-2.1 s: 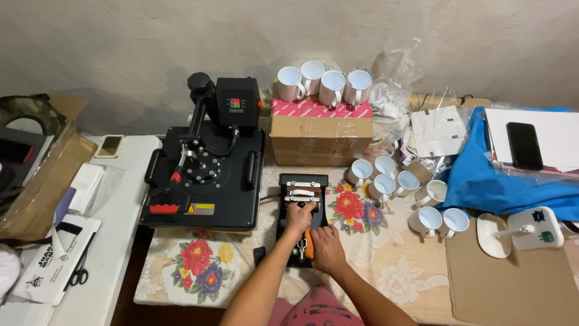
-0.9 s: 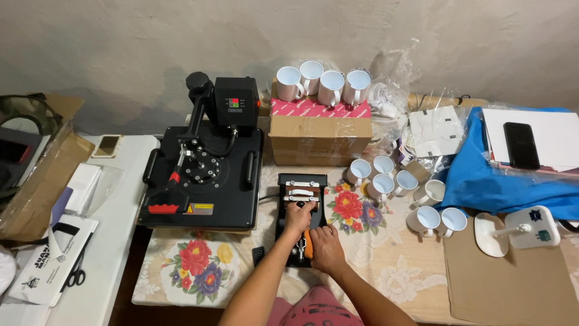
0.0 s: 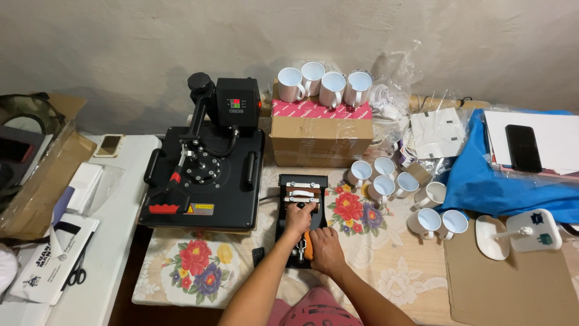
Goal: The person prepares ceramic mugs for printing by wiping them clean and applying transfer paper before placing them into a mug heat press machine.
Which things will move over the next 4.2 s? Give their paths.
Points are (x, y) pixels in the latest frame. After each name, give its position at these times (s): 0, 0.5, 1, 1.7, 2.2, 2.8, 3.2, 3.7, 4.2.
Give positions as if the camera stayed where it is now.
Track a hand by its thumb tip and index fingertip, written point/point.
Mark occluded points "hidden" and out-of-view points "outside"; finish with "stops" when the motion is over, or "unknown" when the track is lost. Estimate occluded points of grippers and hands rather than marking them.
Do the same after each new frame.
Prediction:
left hand: (315, 203)/(304, 215) (304, 196)/(306, 215) (304, 201)/(308, 213) (311, 194)/(310, 211) (316, 191)/(312, 209) (316, 197)/(309, 211) (312, 200)/(308, 213) stops

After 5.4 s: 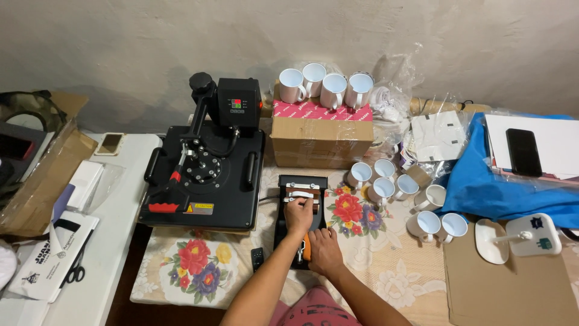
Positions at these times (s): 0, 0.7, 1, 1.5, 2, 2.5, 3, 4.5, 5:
orange cloth: (307, 248) (307, 249) (307, 248) (307, 248) (308, 247) (307, 246) (306, 246) (300, 196) (298, 198)
left hand: (310, 201)/(304, 213) (310, 201)/(303, 213) (310, 200)/(304, 214) (310, 200)/(303, 214) (311, 200)/(304, 213) (310, 200)/(305, 213) (311, 203)/(311, 210) (308, 301)/(309, 309) (308, 299)/(306, 311)
right hand: (315, 258)/(312, 242) (314, 258)/(312, 240) (314, 257)/(312, 241) (312, 260)/(313, 240) (312, 257)/(313, 239) (313, 259)/(313, 238) (312, 259)/(312, 238) (297, 202)/(300, 193) (295, 204)/(298, 193)

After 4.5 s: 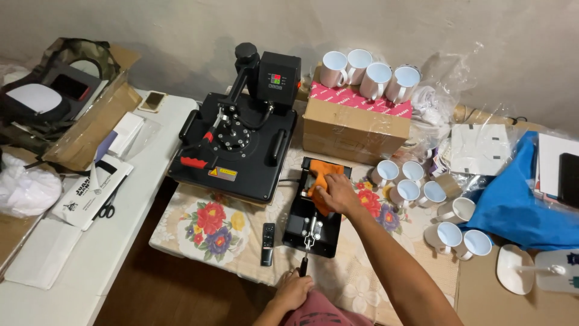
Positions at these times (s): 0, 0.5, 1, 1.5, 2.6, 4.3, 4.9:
orange cloth: (322, 181) (319, 184) (372, 221) (385, 261) (307, 252) outside outside
white ceramic mug: hidden hidden (360, 206) (392, 242) (288, 249) outside outside
tan curved wrap sheet: hidden hidden (352, 200) (365, 224) stops
left hand: (310, 283)/(310, 291) (310, 282)/(307, 292) (312, 281)/(307, 290) (316, 289)/(306, 289) (288, 308)/(281, 314) unknown
right hand: (318, 186)/(323, 178) (315, 188)/(319, 179) (369, 220)/(375, 217) (386, 261)/(395, 259) (304, 267)/(306, 257) outside outside

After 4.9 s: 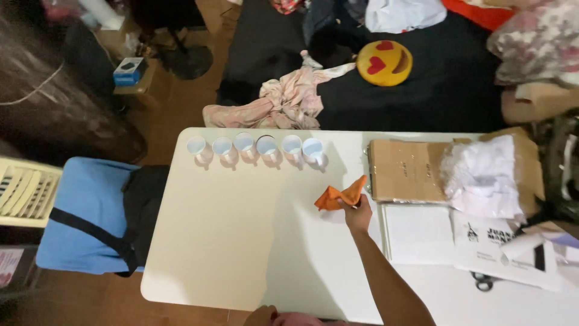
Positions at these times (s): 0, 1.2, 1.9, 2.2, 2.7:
orange cloth: (340, 196) outside outside outside outside
left hand: (283, 318)/(277, 318) outside outside outside outside
right hand: (339, 198)/(351, 201) outside outside outside outside

